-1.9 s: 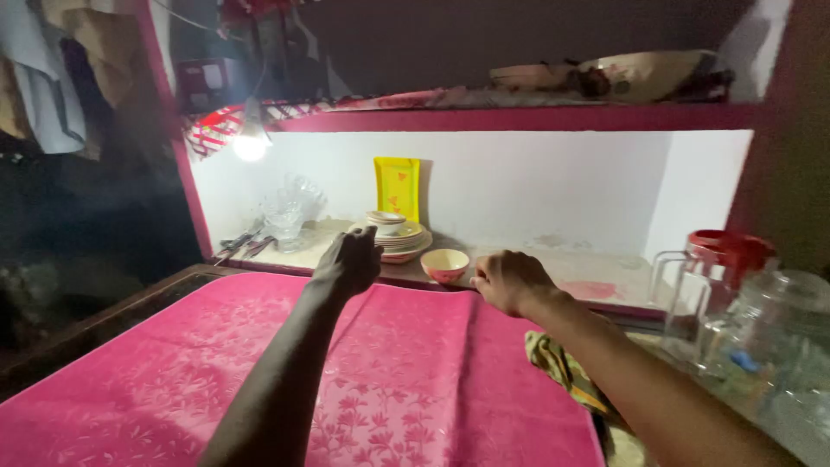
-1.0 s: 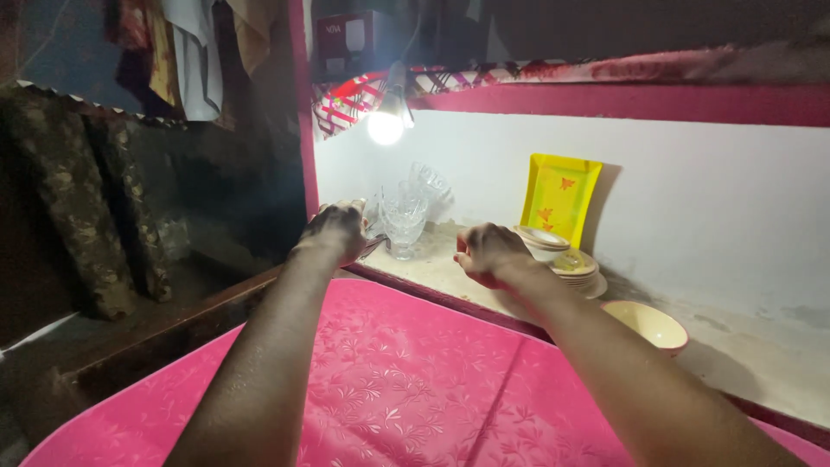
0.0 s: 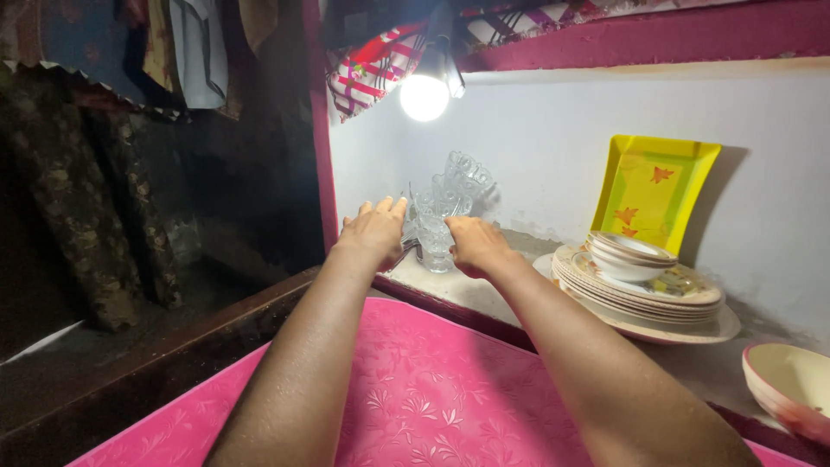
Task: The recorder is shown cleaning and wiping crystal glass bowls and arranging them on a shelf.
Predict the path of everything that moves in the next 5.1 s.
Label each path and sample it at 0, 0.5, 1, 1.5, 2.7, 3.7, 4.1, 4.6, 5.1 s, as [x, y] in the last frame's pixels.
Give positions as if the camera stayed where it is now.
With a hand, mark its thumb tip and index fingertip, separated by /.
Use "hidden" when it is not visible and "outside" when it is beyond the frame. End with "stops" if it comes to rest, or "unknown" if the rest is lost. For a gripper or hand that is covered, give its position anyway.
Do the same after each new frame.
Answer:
footed crystal glass bowl: [436, 222] [436, 222] [434, 219] [443, 213] [439, 196] [716, 263] outside outside outside
left hand: [389, 239]/[401, 200] [398, 251]/[414, 222] [395, 257]/[405, 243] [390, 256]/[399, 242] [395, 237]/[406, 224] [796, 266]/[801, 256] outside outside outside
right hand: [451, 251]/[449, 223] [434, 249]/[428, 209] [453, 246]/[437, 220] [447, 239]/[447, 240] [455, 217]/[448, 217] outside unknown

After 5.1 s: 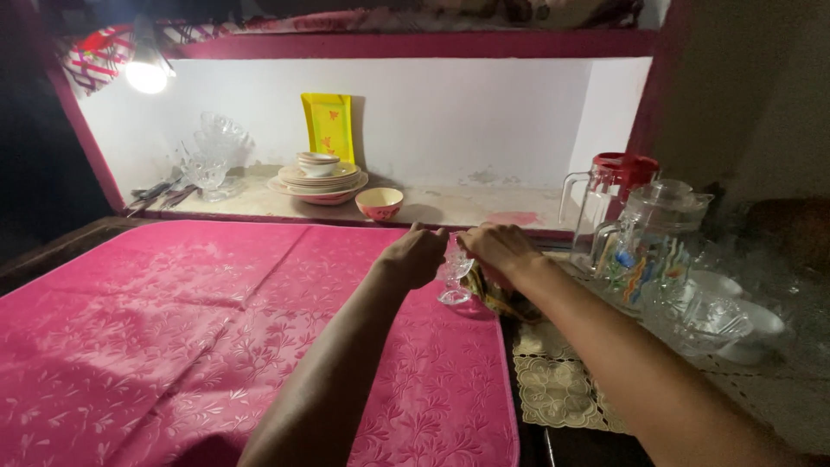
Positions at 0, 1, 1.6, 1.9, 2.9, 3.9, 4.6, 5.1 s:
footed crystal glass bowl: [455, 266] [422, 255] [426, 249] [429, 250] [425, 250] [412, 253] stops
green and orange cloth: [499, 292] [511, 264] [489, 261] [488, 267] [471, 280] [455, 282] [458, 302] [454, 293]
left hand: [442, 263]/[438, 244] [406, 238]/[397, 254] [423, 247]/[410, 257] [426, 247]/[412, 256] [404, 238]/[404, 258] [383, 238]/[390, 267] [393, 236]/[396, 265] [393, 234]/[398, 261]
right hand: [475, 243]/[477, 247] [476, 276]/[473, 257] [472, 260]/[475, 260] [464, 259]/[474, 265] [467, 267]/[472, 260] [445, 274]/[453, 260] [455, 272]/[459, 264] [461, 262]/[468, 253]

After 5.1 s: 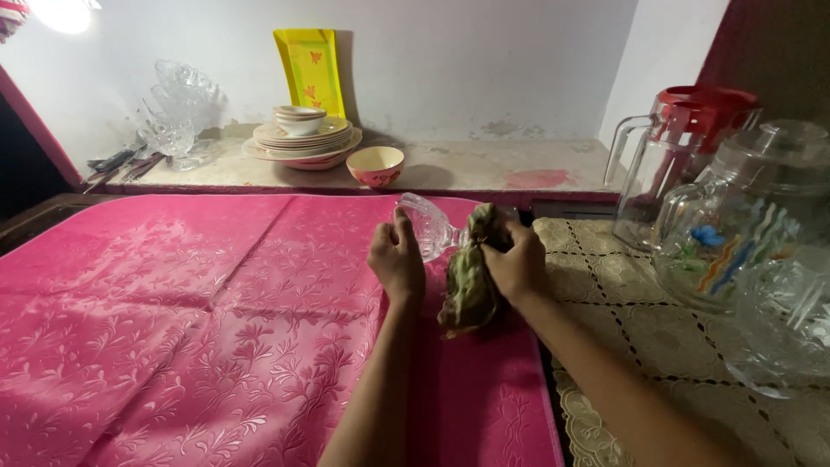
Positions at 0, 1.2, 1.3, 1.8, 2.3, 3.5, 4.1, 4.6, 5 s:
footed crystal glass bowl: [431, 230] [436, 232] [432, 229] [424, 227] [429, 232] [405, 230] [410, 230] [415, 231] [404, 227]
green and orange cloth: [472, 275] [473, 283] [471, 275] [502, 217] [456, 237] [438, 229] [444, 229] [455, 238] [429, 231]
left hand: [398, 209]/[405, 242] [409, 211]/[407, 245] [403, 209]/[401, 244] [391, 209]/[398, 240] [414, 213]/[410, 243] [373, 211]/[385, 245] [381, 210]/[392, 241] stops
right hand: [483, 241]/[491, 230] [461, 303]/[485, 254] [475, 299]/[488, 232] [500, 233]/[512, 210] [447, 270]/[456, 225] [423, 253]/[444, 214] [427, 247]/[457, 213] [433, 250]/[446, 229] [440, 253]/[432, 226]

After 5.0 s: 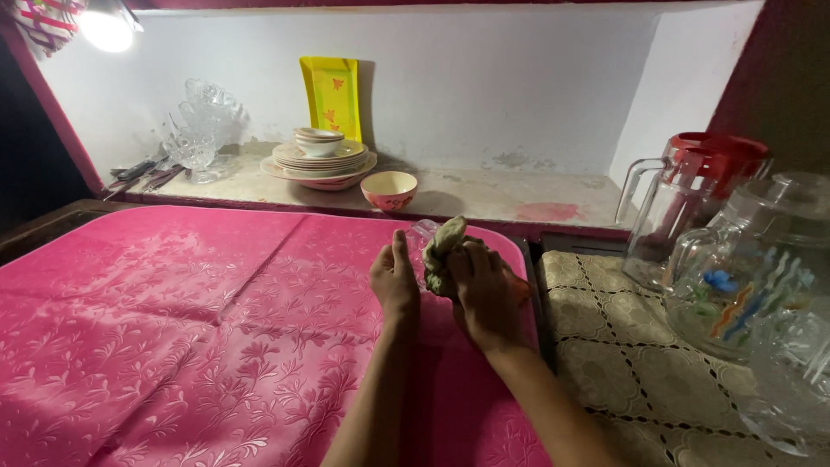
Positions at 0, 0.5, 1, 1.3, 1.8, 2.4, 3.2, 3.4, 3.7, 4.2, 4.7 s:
footed crystal glass bowl: [421, 250] [444, 258] [419, 250] [420, 248] [447, 258] [430, 257] [446, 255] [445, 259] [423, 253] [440, 255] [454, 253]
green and orange cloth: [447, 257] [476, 276] [447, 259] [445, 266] [476, 279] [476, 264] [478, 267] [482, 271] [454, 295] [468, 285] [471, 295]
left hand: [399, 233]/[405, 268] [421, 232]/[419, 266] [396, 235]/[404, 269] [400, 233]/[406, 268] [423, 233]/[422, 267] [401, 234]/[404, 270] [426, 235]/[424, 268] [413, 235]/[416, 269] [381, 236]/[394, 269] [408, 236]/[410, 272] [437, 241]/[429, 264]
right hand: [457, 279]/[451, 252] [463, 276]/[457, 270] [446, 284]/[450, 250] [428, 304]/[449, 245] [477, 267]/[470, 268] [459, 271]/[468, 239] [488, 258]/[491, 244] [493, 263]/[495, 246] [456, 287]/[465, 264] [483, 281]/[505, 258] [485, 277]/[498, 273]

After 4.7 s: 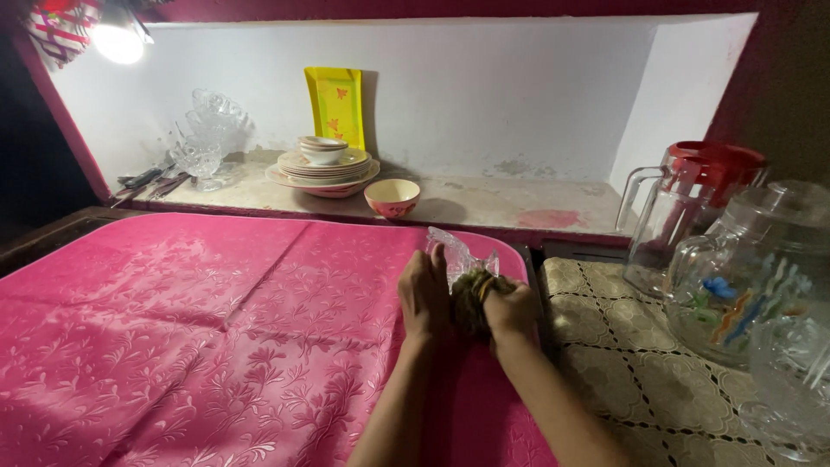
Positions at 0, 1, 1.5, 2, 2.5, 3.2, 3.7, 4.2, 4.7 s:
footed crystal glass bowl: [455, 259] [497, 272] [506, 259] [471, 262] [469, 259] [456, 275] [456, 280] [456, 272] [457, 265]
green and orange cloth: [473, 301] [514, 257] [526, 255] [515, 277] [497, 272] [491, 264] [493, 260] [498, 261] [495, 252]
left hand: [439, 247]/[431, 271] [508, 247]/[498, 267] [513, 288]/[513, 272] [492, 275]/[428, 237] [468, 246]/[446, 227] [419, 235]/[443, 238] [431, 246]/[447, 241] [398, 236]/[433, 272] [445, 228]/[455, 258]
right hand: [486, 283]/[499, 278] [527, 238]/[496, 246] [551, 248]/[537, 249] [526, 250]/[512, 243] [484, 258]/[515, 237] [521, 235]/[513, 229] [530, 240]/[510, 230] [530, 239]/[534, 230] [514, 238]/[523, 223]

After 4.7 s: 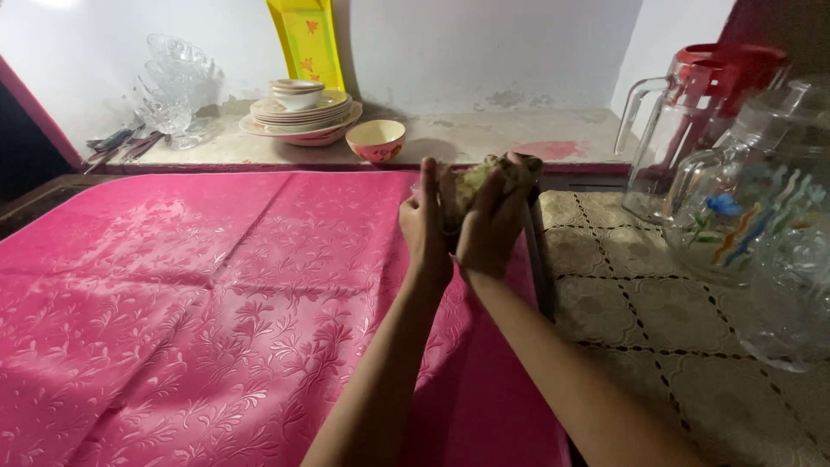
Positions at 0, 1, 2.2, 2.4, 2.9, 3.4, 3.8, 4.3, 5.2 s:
footed crystal glass bowl: [444, 208] [444, 228] [478, 226] [488, 208] [446, 201] [475, 213] [472, 214] [458, 221] [456, 212]
green and orange cloth: [480, 188] [483, 196] [509, 197] [542, 200] [479, 189] [519, 203] [504, 201] [489, 185] [472, 230]
left hand: [427, 167]/[442, 200] [380, 197]/[403, 218] [472, 186]/[458, 193] [458, 175]/[498, 190] [462, 179]/[420, 191] [442, 178]/[464, 215] [452, 168]/[447, 192] [458, 206]/[455, 179] [451, 204]/[452, 184]
right hand: [499, 171]/[510, 155] [522, 180]/[507, 171] [552, 177]/[528, 176] [560, 179]/[516, 184] [539, 168]/[496, 178] [553, 162]/[500, 172] [543, 163]/[510, 170] [502, 157]/[506, 165] [465, 182]/[455, 199]

